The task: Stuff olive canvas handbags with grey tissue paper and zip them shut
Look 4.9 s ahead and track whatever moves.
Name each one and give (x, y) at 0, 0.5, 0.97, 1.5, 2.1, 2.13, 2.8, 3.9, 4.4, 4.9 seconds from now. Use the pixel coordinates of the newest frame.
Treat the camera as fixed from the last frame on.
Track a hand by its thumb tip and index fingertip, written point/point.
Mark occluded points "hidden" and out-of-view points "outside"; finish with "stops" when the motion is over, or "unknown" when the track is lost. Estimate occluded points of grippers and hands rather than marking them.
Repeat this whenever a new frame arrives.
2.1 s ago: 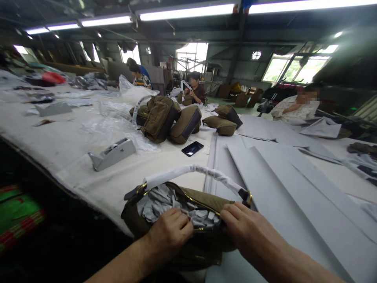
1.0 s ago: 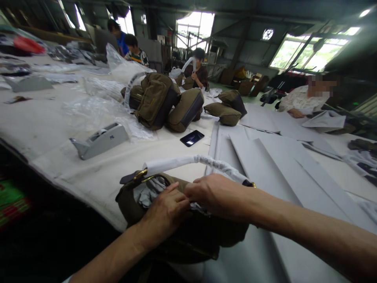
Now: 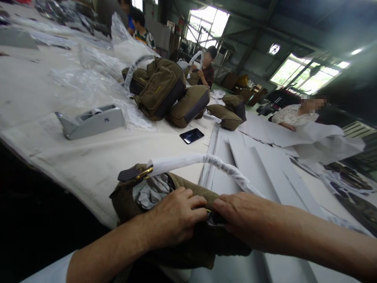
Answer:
olive canvas handbag with white-wrapped handle: (183, 219) (185, 218) (184, 216) (185, 218) (180, 216) (179, 216) (184, 218) (191, 220) (190, 213) (193, 210)
left hand: (192, 223)/(201, 218) (204, 222)/(202, 219) (207, 214)/(201, 219) (213, 223)/(217, 224) (233, 235)/(225, 224) (236, 237)/(227, 224) (223, 215)/(219, 225) (180, 220)/(185, 208) (168, 209)/(178, 198) (174, 203)/(174, 199)
right hand: (232, 227)/(222, 221) (232, 219)/(228, 227) (230, 223)/(231, 219) (241, 228)/(234, 226) (238, 224)/(240, 226) (238, 224)/(240, 226) (237, 224)/(242, 221) (192, 214)/(190, 201) (195, 211)/(196, 203) (207, 201)/(207, 205)

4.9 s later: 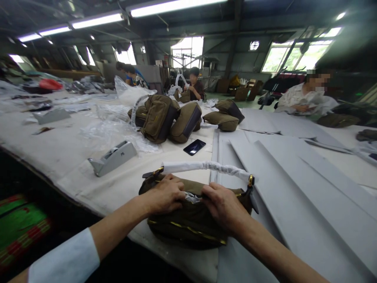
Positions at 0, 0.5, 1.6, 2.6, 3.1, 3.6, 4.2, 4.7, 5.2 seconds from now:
olive canvas handbag with white-wrapped handle: (196, 209) (191, 221) (186, 223) (189, 217) (191, 218) (191, 219) (191, 214) (196, 220) (197, 221)
left hand: (181, 207)/(180, 204) (188, 221)/(195, 216) (196, 214)/(206, 200) (211, 211)/(207, 211) (212, 206)/(208, 209) (213, 203)/(211, 211) (185, 205)/(180, 212) (188, 215)/(186, 224) (193, 214)/(190, 223)
right hand: (205, 199)/(205, 202) (200, 208)/(200, 214) (213, 220)/(211, 201) (215, 209)/(217, 208) (216, 210)/(219, 209) (215, 211)/(219, 208) (211, 210)/(215, 203) (216, 218)/(218, 214) (207, 223)/(206, 213)

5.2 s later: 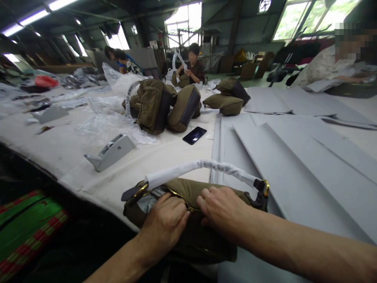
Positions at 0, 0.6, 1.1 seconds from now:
olive canvas handbag with white-wrapped handle: (193, 218) (189, 215) (183, 208)
left hand: (187, 211)/(184, 221) (164, 203)/(164, 205) (134, 201)/(109, 172)
right hand: (205, 219)/(204, 208) (206, 216)/(208, 209) (166, 200)/(160, 175)

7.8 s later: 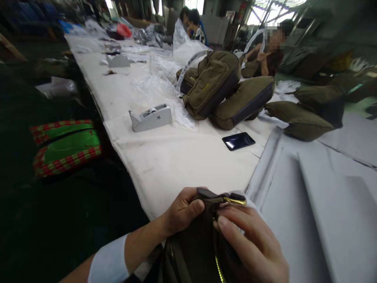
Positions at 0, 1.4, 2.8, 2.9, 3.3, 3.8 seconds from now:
olive canvas handbag with white-wrapped handle: (203, 244) (205, 184) (223, 164) (204, 188) (209, 177) (205, 177)
left hand: (202, 202)/(216, 200) (191, 162)/(193, 145) (123, 121)/(152, 126) (150, 154)/(158, 155) (173, 142)/(163, 124) (175, 138)/(175, 140)
right hand: (223, 226)/(217, 226) (226, 183)/(232, 165) (309, 219)/(275, 204) (277, 214)/(259, 216) (223, 179)/(228, 159) (255, 168)/(257, 162)

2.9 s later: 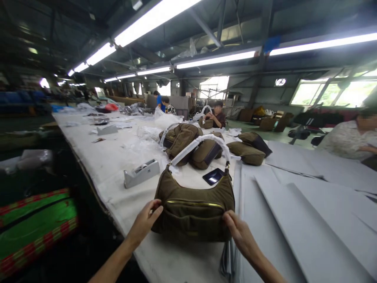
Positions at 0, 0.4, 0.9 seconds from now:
left hand: (157, 196)/(159, 198) (168, 186)/(159, 176) (168, 183)/(167, 186)
right hand: (230, 210)/(228, 220) (203, 202)/(202, 188) (222, 191)/(225, 188)

